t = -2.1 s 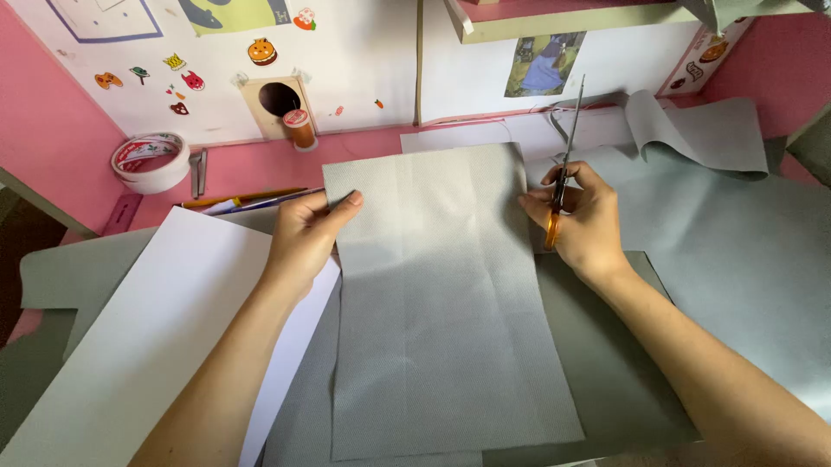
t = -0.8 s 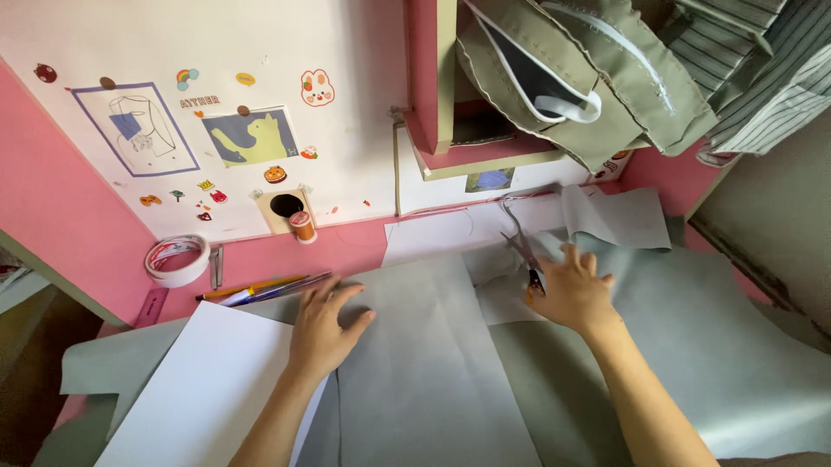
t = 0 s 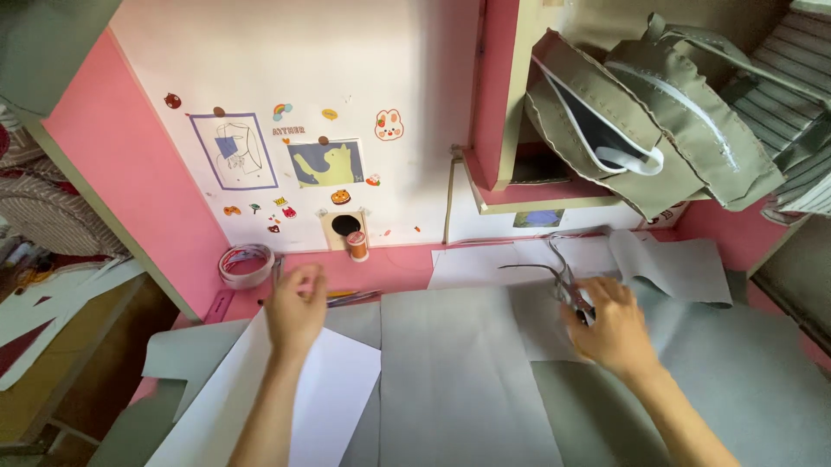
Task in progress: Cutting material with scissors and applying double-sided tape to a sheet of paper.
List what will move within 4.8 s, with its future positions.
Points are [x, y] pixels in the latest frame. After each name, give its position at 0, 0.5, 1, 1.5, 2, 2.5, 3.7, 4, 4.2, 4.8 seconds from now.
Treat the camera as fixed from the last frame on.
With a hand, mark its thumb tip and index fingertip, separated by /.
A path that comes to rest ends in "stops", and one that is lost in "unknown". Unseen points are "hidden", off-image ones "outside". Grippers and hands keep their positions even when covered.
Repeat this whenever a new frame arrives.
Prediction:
orange-handled scissors: [575, 296] [584, 310] stops
white paper sheet: [266, 400] [239, 389] [415, 365] [457, 397] stops
white double-sided tape roll: [244, 261] [244, 261] [244, 261] [244, 261] [244, 261] [259, 270] [473, 321] [497, 299] [523, 289] outside
left hand: [324, 275]/[319, 270] [226, 284]/[223, 271] [329, 252]/[329, 242] [371, 294]/[356, 264] [255, 287]/[240, 265] [263, 290]/[262, 288] [442, 332]/[441, 329] [416, 318]/[413, 320] [410, 319]/[407, 323] outside
right hand: [562, 310]/[574, 291] [521, 399]/[507, 354] [517, 363]/[501, 332] [518, 371]/[528, 339] [479, 434]/[465, 379] [489, 435]/[472, 387] [470, 358]/[466, 347] [490, 329]/[489, 319] [512, 315]/[510, 307] outside

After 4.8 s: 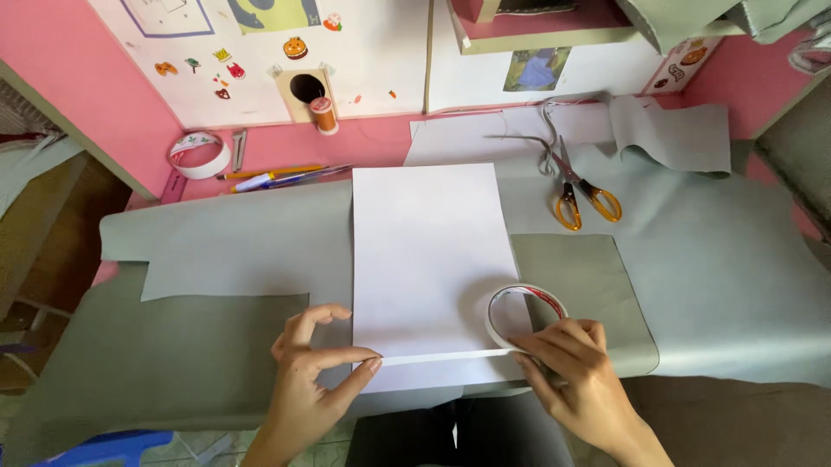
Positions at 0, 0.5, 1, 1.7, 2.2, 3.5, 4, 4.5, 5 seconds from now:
orange-handled scissors: [573, 180] [573, 180] [573, 180] [573, 180] [573, 180] [573, 180] [573, 177] [613, 178] [556, 243]
white double-sided tape roll: [526, 318] [539, 325] [547, 319] [547, 320] [553, 319] [508, 226] [435, 253] [431, 266] [436, 275]
left hand: [378, 362]/[380, 362] [357, 373]/[364, 372] [348, 371]/[355, 377] [346, 368]/[351, 370] [344, 370]/[350, 371] [473, 276]/[463, 251] [418, 250]/[410, 214] [432, 263]/[427, 240] [436, 274]/[430, 252]
right hand: [519, 358]/[508, 340] [545, 358]/[532, 345] [545, 354]/[535, 341] [544, 357]/[533, 340] [543, 355]/[533, 339] [476, 264]/[463, 254] [568, 204]/[581, 190] [614, 199]/[636, 179] [587, 280]/[555, 238]

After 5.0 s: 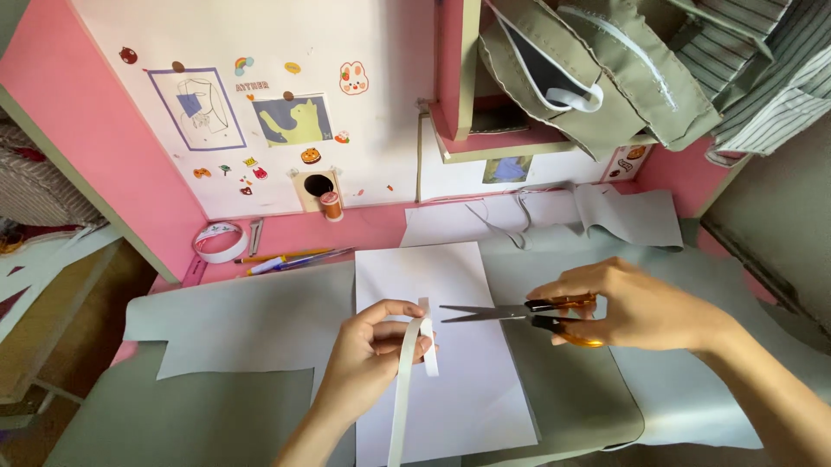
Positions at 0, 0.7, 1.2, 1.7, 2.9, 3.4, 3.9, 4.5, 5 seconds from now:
orange-handled scissors: [532, 313] [512, 320] [529, 283] [561, 317] [497, 237] [521, 216] [510, 229] [527, 243] [501, 325]
white double-sided tape roll: [427, 337] [428, 347] [398, 333] hidden [282, 240] stops
white strip of tape: hidden hidden [363, 360] [297, 264] [474, 304] [491, 286] [501, 295] [497, 354] [418, 239]
left hand: [430, 341]/[424, 322] [427, 347]/[428, 336] [374, 292]/[376, 284] [301, 216]/[262, 205] [436, 218]/[441, 213] [457, 244]/[450, 249] [483, 269]/[476, 287] [501, 357]/[495, 359] [420, 251]/[403, 243]
right hand: [557, 343]/[528, 307] [543, 325]/[508, 317] [544, 325]/[532, 272] [573, 352]/[564, 309] [457, 265]/[482, 244] [486, 235]/[497, 227] [481, 247]/[494, 241] [516, 257]/[506, 248] [503, 345]/[472, 325]

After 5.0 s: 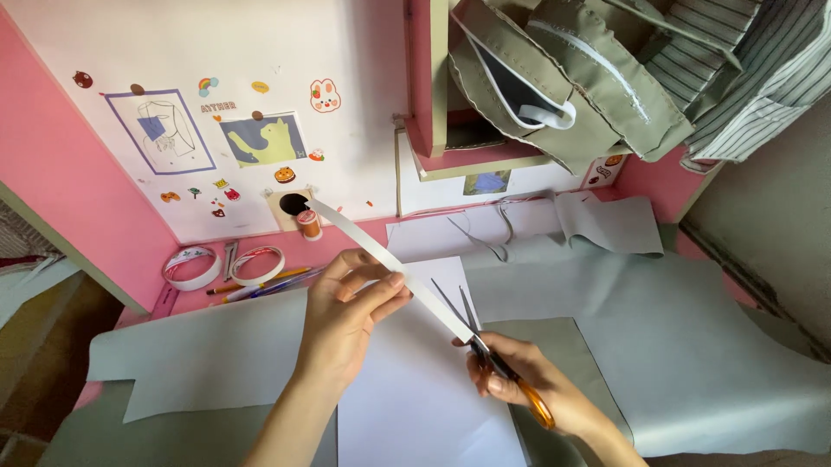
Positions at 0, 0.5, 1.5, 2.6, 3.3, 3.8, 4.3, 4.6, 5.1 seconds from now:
orange-handled scissors: [484, 353] [486, 383] [482, 388] [481, 393] [482, 407] [484, 401] stops
white strip of tape: [395, 266] [393, 270] [399, 279] [391, 271] [377, 270] [407, 288] [416, 291] [418, 281] [447, 300]
left hand: [397, 278]/[379, 270] [397, 282]/[379, 272] [399, 288]/[380, 277] [395, 284]/[374, 274] [386, 286]/[364, 277] [414, 301]/[391, 292] [414, 306]/[409, 308] [428, 316]/[423, 317] [448, 345]/[432, 296]
right hand: [486, 377]/[455, 352] [483, 428]/[456, 378] [468, 433]/[455, 383] [462, 430]/[457, 390] [484, 452]/[449, 411] [482, 447]/[448, 401] [472, 439]/[447, 394] [474, 436]/[448, 393] [475, 437]/[452, 387]

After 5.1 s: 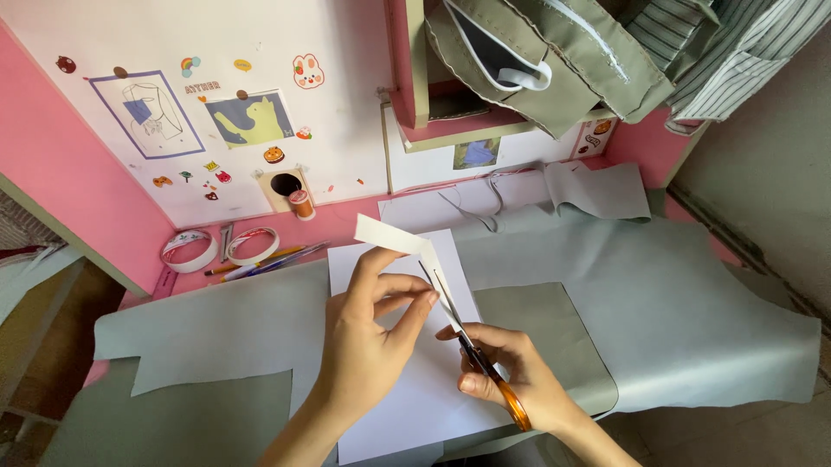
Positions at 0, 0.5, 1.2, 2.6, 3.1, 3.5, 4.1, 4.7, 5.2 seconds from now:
orange-handled scissors: [471, 350] [467, 352] [476, 353] [471, 351] [469, 347] [468, 354] [463, 365] [511, 363] [492, 355]
white strip of tape: [426, 256] [404, 240] [421, 239] [424, 237] [423, 236] [416, 253] [405, 248] [401, 249] [418, 259]
left hand: [429, 298]/[411, 251] [431, 306]/[406, 252] [450, 317]/[426, 258] [445, 317]/[427, 259] [447, 319]/[428, 261] [421, 272]/[416, 269] [410, 261]/[402, 262] [416, 273]/[392, 253] [429, 288]/[413, 267]
right hand: [457, 383]/[439, 343] [450, 386]/[436, 345] [451, 375]/[448, 332] [440, 364]/[463, 372] [441, 367]/[467, 375] [443, 379]/[464, 380] [444, 393]/[452, 384] [509, 396]/[489, 385] [485, 387]/[477, 381]

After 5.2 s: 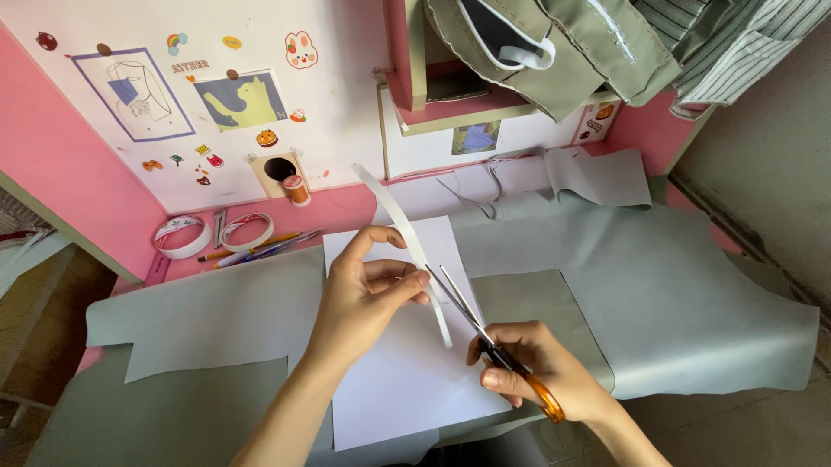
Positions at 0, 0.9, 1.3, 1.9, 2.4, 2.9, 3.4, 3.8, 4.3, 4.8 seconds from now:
orange-handled scissors: [488, 344] [471, 334] [474, 337] [475, 334] [473, 334] [475, 333] [471, 338] stops
white strip of tape: [413, 246] [441, 271] [446, 278] [447, 269] [442, 255] [450, 251] [435, 267] [428, 282] [420, 269] [442, 278]
left hand: [425, 276]/[408, 254] [442, 271]/[438, 279] [447, 279]/[446, 288] [449, 279]/[446, 283] [449, 279]/[447, 285] [438, 282]/[450, 280] [404, 259]/[419, 248] [405, 253]/[400, 270] [414, 270]/[403, 253] [442, 291]/[435, 257]
right hand: [480, 376]/[472, 370] [450, 357]/[455, 349] [446, 351]/[455, 349] [444, 352]/[479, 362] [441, 351]/[469, 361] [446, 348]/[464, 353] [444, 366]/[479, 369] [443, 383]/[456, 365] [456, 390]/[459, 375] [454, 375]/[450, 356]

